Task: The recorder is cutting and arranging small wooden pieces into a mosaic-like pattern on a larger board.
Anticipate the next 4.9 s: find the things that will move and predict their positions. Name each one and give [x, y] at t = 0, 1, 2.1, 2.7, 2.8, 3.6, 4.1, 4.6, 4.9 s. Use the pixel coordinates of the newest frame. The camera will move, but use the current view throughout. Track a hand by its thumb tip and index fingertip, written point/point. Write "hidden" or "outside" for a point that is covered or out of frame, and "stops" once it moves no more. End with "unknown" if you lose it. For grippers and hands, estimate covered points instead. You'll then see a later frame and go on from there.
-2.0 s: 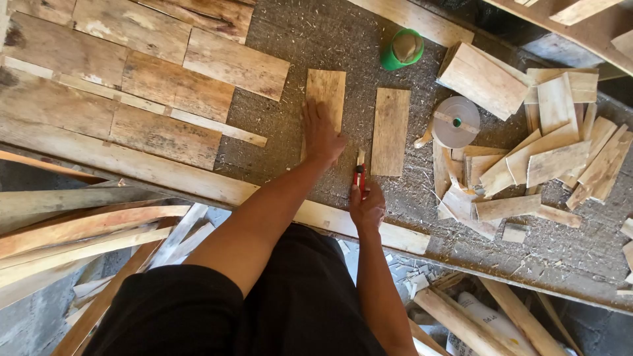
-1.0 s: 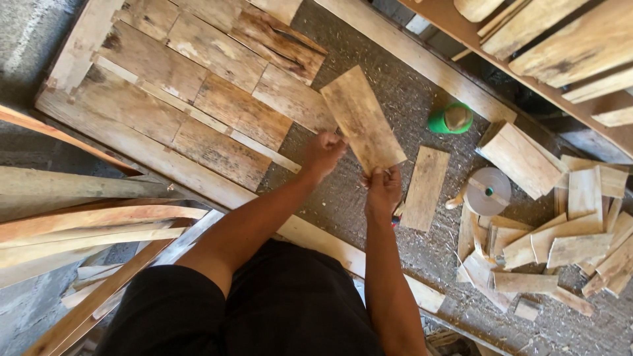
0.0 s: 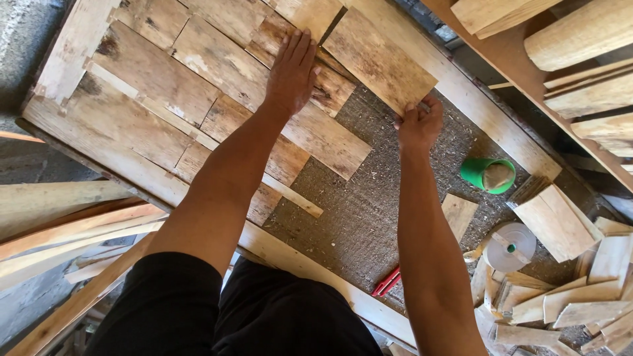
wide rectangular wood veneer piece: [380, 62] [371, 57] stops
right hand: [411, 105]/[420, 98] [404, 99]/[410, 93] [385, 103]/[410, 93] [392, 98]/[412, 93] [395, 97]/[414, 94] [382, 101]/[413, 94] [377, 102]/[415, 88] [374, 100]/[415, 90] [376, 97]/[428, 78]

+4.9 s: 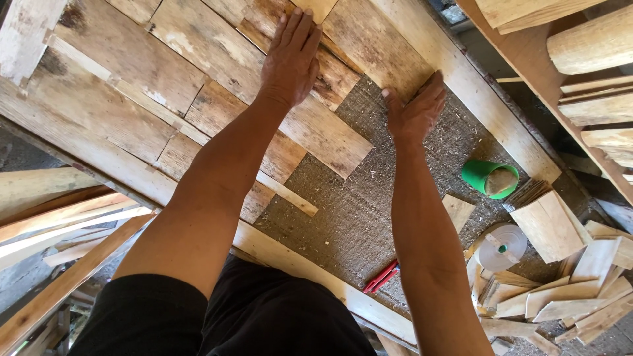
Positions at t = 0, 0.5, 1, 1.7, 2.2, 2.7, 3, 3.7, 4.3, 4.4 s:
left hand: [316, 51]/[317, 21] [316, 51]/[317, 18] [317, 46]/[313, 20] [325, 47]/[319, 14] [331, 49]/[330, 13] [341, 63]/[338, 14] [346, 190]/[354, 166] [360, 266]/[365, 244] [356, 256]/[361, 240] [353, 258]/[359, 242]
right hand: [382, 90]/[440, 72] [384, 93]/[430, 62] [386, 89]/[433, 58] [383, 88]/[429, 57] [397, 135]/[434, 119] [415, 184]/[425, 182] [414, 182]/[419, 184] [359, 320]/[356, 315] [360, 268]/[387, 263] [362, 267]/[388, 261]

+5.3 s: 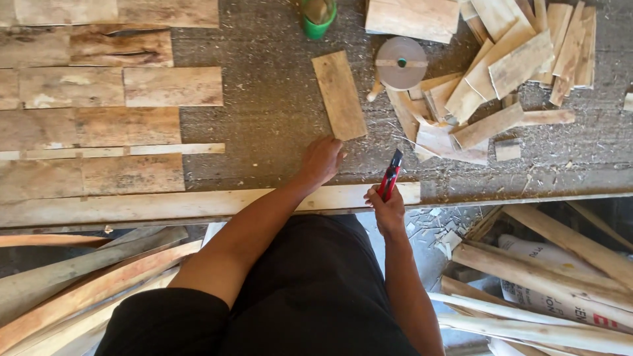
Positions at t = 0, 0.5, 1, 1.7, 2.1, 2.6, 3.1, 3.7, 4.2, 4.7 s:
red utility knife: [391, 176] [460, 173] [472, 165] [439, 127] [434, 127] [431, 120] [431, 119] [428, 118] [419, 119] [421, 120]
short strip of brown paper tape: [419, 118] [419, 118] [400, 131] [370, 125] [373, 131] [371, 134] [372, 134] [379, 126] stops
left hand: [344, 155]/[338, 150] [418, 139]/[432, 114] [417, 127]/[413, 130] [378, 131]/[383, 120] [387, 127]/[390, 115] [388, 129]/[393, 113] [388, 129]/[393, 111] [394, 119]/[400, 111] [386, 127]/[400, 114] [384, 129]/[396, 113]
right hand: [370, 191]/[373, 188] [426, 185]/[428, 183] [439, 180]/[443, 178] [432, 139]/[430, 138] [432, 138]/[429, 134] [429, 131]/[426, 128] [429, 130]/[427, 127] [430, 128]/[427, 127] [423, 127]/[421, 125] [424, 128]/[422, 125]

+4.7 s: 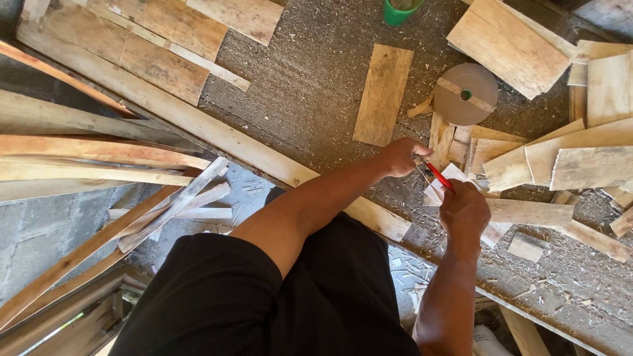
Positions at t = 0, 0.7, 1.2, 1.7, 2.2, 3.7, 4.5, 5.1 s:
red utility knife: [438, 176] [436, 180] [448, 203] [419, 197] [391, 166] stops
short strip of brown paper tape: [418, 160] [418, 164] [400, 160] [381, 153] [366, 145] [376, 92] [390, 40] [407, 19]
left hand: [409, 166]/[431, 157] [409, 169]/[431, 162] [395, 165]/[417, 145] [380, 146]/[380, 142] [367, 133]/[367, 138] [374, 89]/[376, 89] [386, 29]/[389, 16] [402, 14]/[376, 8]
right hand: [445, 187]/[447, 183] [445, 192]/[444, 188] [454, 214]/[452, 209] [436, 197]/[442, 193] [364, 146]/[365, 148] [387, 102]/[384, 97] [395, 49]/[395, 49] [416, 27]/[431, 27]

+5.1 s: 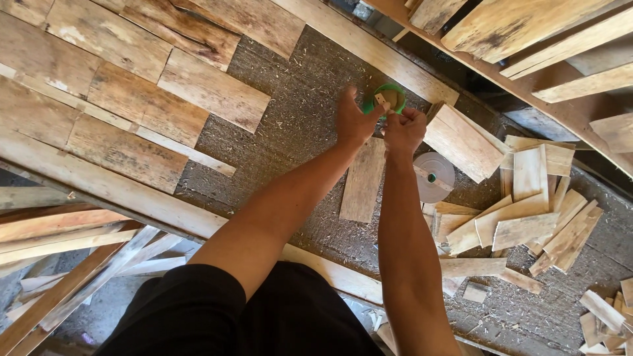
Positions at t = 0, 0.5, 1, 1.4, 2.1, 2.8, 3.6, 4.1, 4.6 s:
short strip of brown paper tape: [384, 103] [385, 104] [393, 106] [385, 105] [390, 111] [381, 104] [372, 109] [377, 121] [387, 171]
left hand: [384, 103]/[355, 86] [389, 104]/[349, 90] [384, 97]/[347, 88] [393, 105]/[351, 89] [381, 92]/[368, 83] [369, 108]/[360, 96] [366, 109]/[355, 102] [362, 126]/[353, 115] [367, 172]/[359, 162]
right hand: [391, 110]/[403, 111] [392, 111]/[406, 112] [403, 115]/[417, 113] [395, 114]/[407, 113] [404, 114]/[419, 104] [390, 103]/[423, 89] [378, 94]/[423, 87] [395, 118]/[397, 115] [404, 168]/[417, 160]

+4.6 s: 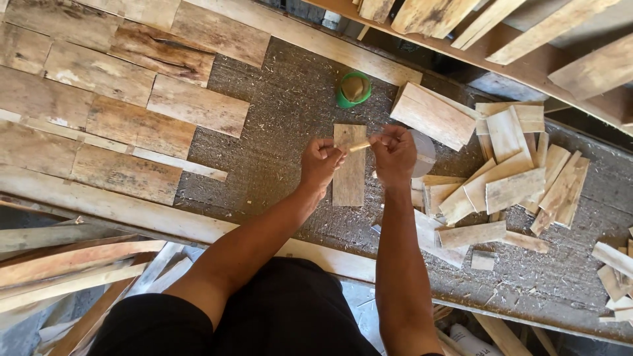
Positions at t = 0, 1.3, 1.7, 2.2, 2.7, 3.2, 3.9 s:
red utility knife: [377, 228] [386, 233] [392, 237] [415, 241] [401, 231] [398, 229] [390, 225]
short strip of brown paper tape: [359, 145] [370, 195] [378, 202] [377, 210] [376, 214] [373, 214] [368, 210]
left hand: [341, 150]/[334, 143] [365, 204]/[374, 188] [375, 211]/[384, 198] [373, 218]/[387, 207] [374, 223]/[385, 208] [370, 221]/[384, 207] [364, 214]/[378, 202]
right hand: [372, 138]/[382, 129] [390, 238]/[395, 231] [398, 239]/[400, 236] [421, 240]/[419, 241] [408, 233]/[409, 232] [405, 233]/[408, 232] [396, 231]/[398, 232]

